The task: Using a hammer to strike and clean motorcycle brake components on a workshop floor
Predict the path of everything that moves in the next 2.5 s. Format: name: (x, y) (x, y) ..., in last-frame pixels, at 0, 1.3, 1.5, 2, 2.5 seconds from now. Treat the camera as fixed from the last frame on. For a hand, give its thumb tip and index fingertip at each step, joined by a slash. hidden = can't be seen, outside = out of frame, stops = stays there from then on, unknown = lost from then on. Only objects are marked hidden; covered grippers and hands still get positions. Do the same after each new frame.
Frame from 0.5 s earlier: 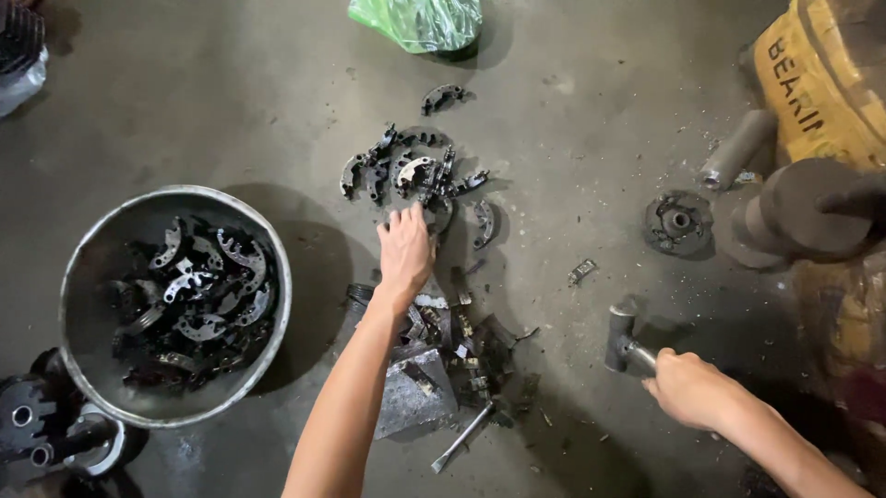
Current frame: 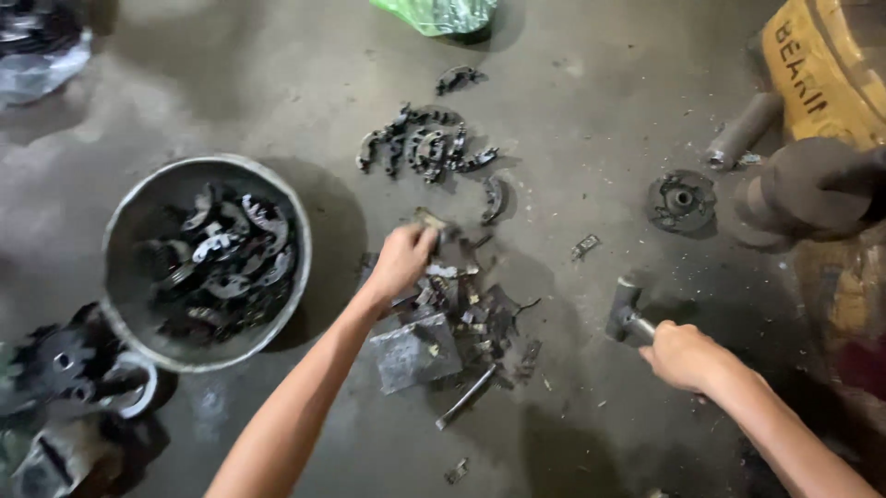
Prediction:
steel hammer: (635, 320) (526, 356) (493, 375) (482, 369) (483, 348)
dark curved brake shoe: (431, 238) (445, 349) stops
left hand: (432, 234)/(422, 247) (449, 362)/(437, 350) stops
right hand: (648, 351)/(669, 358) (521, 405)/(534, 388) (465, 400)/(486, 403) (474, 401)/(491, 394) (492, 396)/(506, 383)

